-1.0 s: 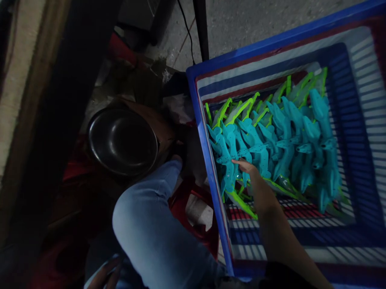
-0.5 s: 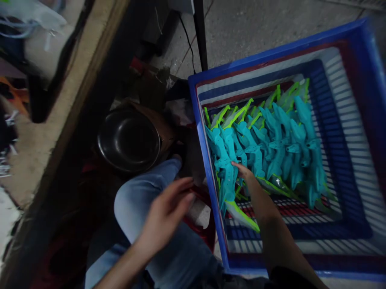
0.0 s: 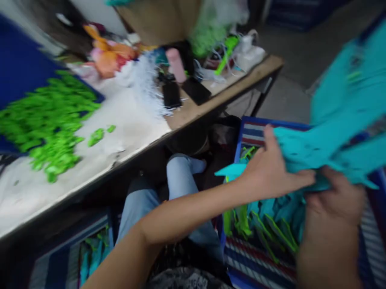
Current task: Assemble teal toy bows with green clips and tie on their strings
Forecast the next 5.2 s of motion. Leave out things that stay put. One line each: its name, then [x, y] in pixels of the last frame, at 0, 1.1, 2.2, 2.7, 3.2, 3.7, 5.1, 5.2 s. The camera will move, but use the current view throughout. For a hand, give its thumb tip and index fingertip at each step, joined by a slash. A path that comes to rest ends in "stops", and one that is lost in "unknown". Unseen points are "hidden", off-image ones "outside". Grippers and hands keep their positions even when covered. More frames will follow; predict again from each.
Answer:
teal toy bow with green limbs: [314, 149] [138, 183] [130, 186] [132, 185] [142, 181] [141, 183] [143, 186] [141, 190]
teal toy bow with green limbs: [329, 161] [104, 237] [119, 236] stops
teal toy bow with green limbs: [338, 169] outside [68, 280] [36, 285] stops
small green clip: [111, 128] [111, 128] [108, 131] [124, 142] [116, 149] [140, 179] [141, 179] [140, 184]
left hand: [315, 177]/[262, 128] [132, 201]/[126, 174] [138, 256]/[147, 231] [133, 200]/[130, 187] [133, 187]/[135, 173] [134, 173]/[142, 171] [142, 196]/[140, 180] [140, 199]/[139, 183]

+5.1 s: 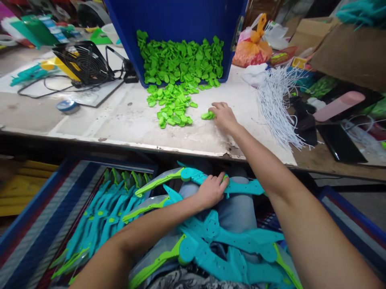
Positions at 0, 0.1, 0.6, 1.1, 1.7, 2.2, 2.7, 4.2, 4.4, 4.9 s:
teal toy bow with green limbs: [226, 185] [225, 189] [225, 186] [228, 187] [230, 188] [231, 187] [231, 189] [219, 179] [218, 178] [216, 177]
small green clip: [212, 114] [212, 112] [241, 140] [242, 161] [229, 195] [230, 192] hidden hidden hidden hidden
white string: hidden hidden hidden hidden hidden hidden hidden [333, 201] [331, 202] [319, 217]
left hand: [223, 194]/[228, 178] [224, 198]/[227, 181] [232, 186]/[224, 183] [236, 184]/[227, 185] [236, 189]/[227, 187] [234, 191]/[227, 185] [228, 193]/[229, 184] [303, 230]/[307, 232] [308, 234]/[312, 235] [285, 221]/[281, 224]
right hand: [216, 114]/[208, 111] [213, 115]/[209, 115] [242, 136]/[239, 134] [239, 164]/[239, 158] [231, 199]/[229, 192] [230, 196]/[234, 179] [243, 193]/[242, 181] [329, 239]/[323, 240] [326, 238]/[319, 237] [315, 237]/[330, 228]

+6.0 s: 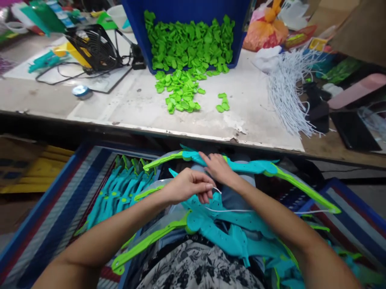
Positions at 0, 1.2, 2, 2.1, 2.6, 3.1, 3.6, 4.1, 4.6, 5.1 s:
teal toy bow with green limbs: [226, 164] [222, 162] [224, 163] [224, 163] [218, 165] [203, 170] [208, 181] [211, 188] [207, 191] [201, 192]
small green clip: [225, 158] hidden hidden hidden hidden hidden hidden [231, 178] [230, 179] [227, 180]
white string: [265, 212] [212, 165] [213, 167] [213, 167] [214, 168] [205, 170] [206, 173] [170, 159] [170, 160] [174, 160]
left hand: [217, 187]/[217, 190] [172, 126]/[172, 129] [172, 129]/[173, 132] [173, 129]/[174, 131] [175, 126]/[173, 125] [169, 134]/[169, 134] [169, 147]/[174, 149] [156, 141]/[156, 143] [159, 139]/[160, 142] [157, 142]/[160, 142]
right hand: [205, 165]/[200, 153] [223, 164]/[217, 155] [223, 165]/[217, 155] [224, 165]/[217, 155] [223, 167]/[217, 157] [170, 132]/[172, 133] [194, 92]/[195, 97] [163, 141]/[163, 145] [161, 138]/[156, 137] [159, 140]/[157, 142]

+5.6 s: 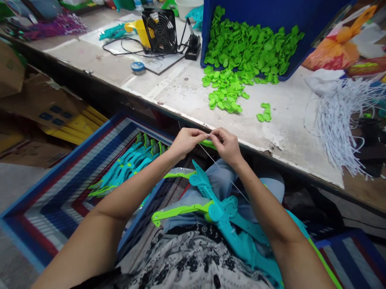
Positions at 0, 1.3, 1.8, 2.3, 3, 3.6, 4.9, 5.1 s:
teal toy bow with green limbs: [268, 194] [154, 145] [137, 179] [143, 176] [160, 166] stops
teal toy bow with green limbs: [230, 208] [230, 208] [222, 207] [231, 208] [245, 178] [248, 178] [253, 177] [252, 176]
teal toy bow with green limbs: [247, 247] [247, 247] [247, 247] [242, 241] [244, 248] [232, 208] [236, 215] [236, 215]
small green clip: hidden [162, 148] [138, 177] [144, 175] [149, 176] [158, 177] hidden hidden
small green clip: hidden hidden hidden hidden [267, 118] [270, 117] [260, 177] [257, 175]
white string: [232, 183] [122, 116] [119, 182] [136, 183] hidden hidden hidden hidden
left hand: [210, 135]/[209, 138] [159, 157]/[161, 131] [145, 181]/[140, 182] [157, 182]/[155, 181] [213, 238]/[229, 215] [214, 216]/[224, 205] [259, 169]/[250, 173] [264, 169]/[253, 172]
right hand: [212, 136]/[210, 139] [211, 158]/[196, 141] [227, 195]/[228, 187] [228, 213]/[237, 191] [248, 179]/[249, 167] [271, 117]/[270, 118] [258, 182]/[255, 176] [256, 179]/[252, 174]

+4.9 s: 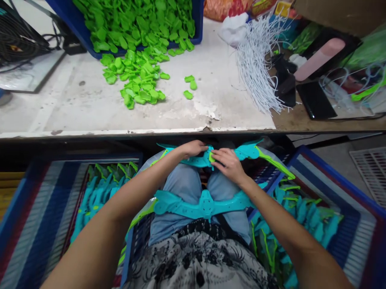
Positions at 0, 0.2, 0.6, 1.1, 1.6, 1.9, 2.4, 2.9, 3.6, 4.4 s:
teal toy bow with green limbs: [209, 158] [208, 158] [210, 157] [213, 157] [211, 165] [213, 165] [212, 165] [213, 164] [213, 164] [209, 164]
small green clip: [188, 95] [188, 95] [188, 95] [188, 95] [218, 108] [222, 114] [214, 164] [214, 168] [213, 170] hidden
left hand: [211, 148]/[207, 154] [214, 146]/[209, 153] [214, 153]/[213, 153] [215, 163]/[213, 150] [215, 164]/[210, 163] [217, 157]/[209, 161] [218, 152]/[207, 160] [219, 163]/[211, 159] [216, 166]/[213, 156] [209, 194]/[212, 180]
right hand: [212, 162]/[209, 157] [211, 160]/[207, 156] [209, 159]/[213, 145] [202, 121]/[199, 121] [213, 101]/[212, 106] [221, 111]/[220, 107] [215, 170]/[212, 164] [212, 170]/[214, 153] [211, 170]/[213, 149] [193, 89]/[191, 86]

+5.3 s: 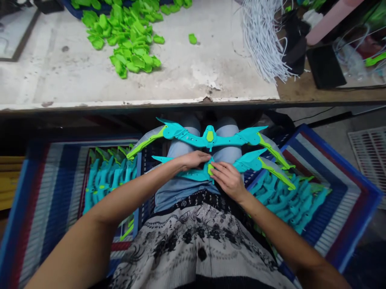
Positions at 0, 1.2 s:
left hand: [214, 159]/[214, 160] [209, 173]/[209, 163]
right hand: [213, 177]/[208, 172] [196, 39]/[194, 41]

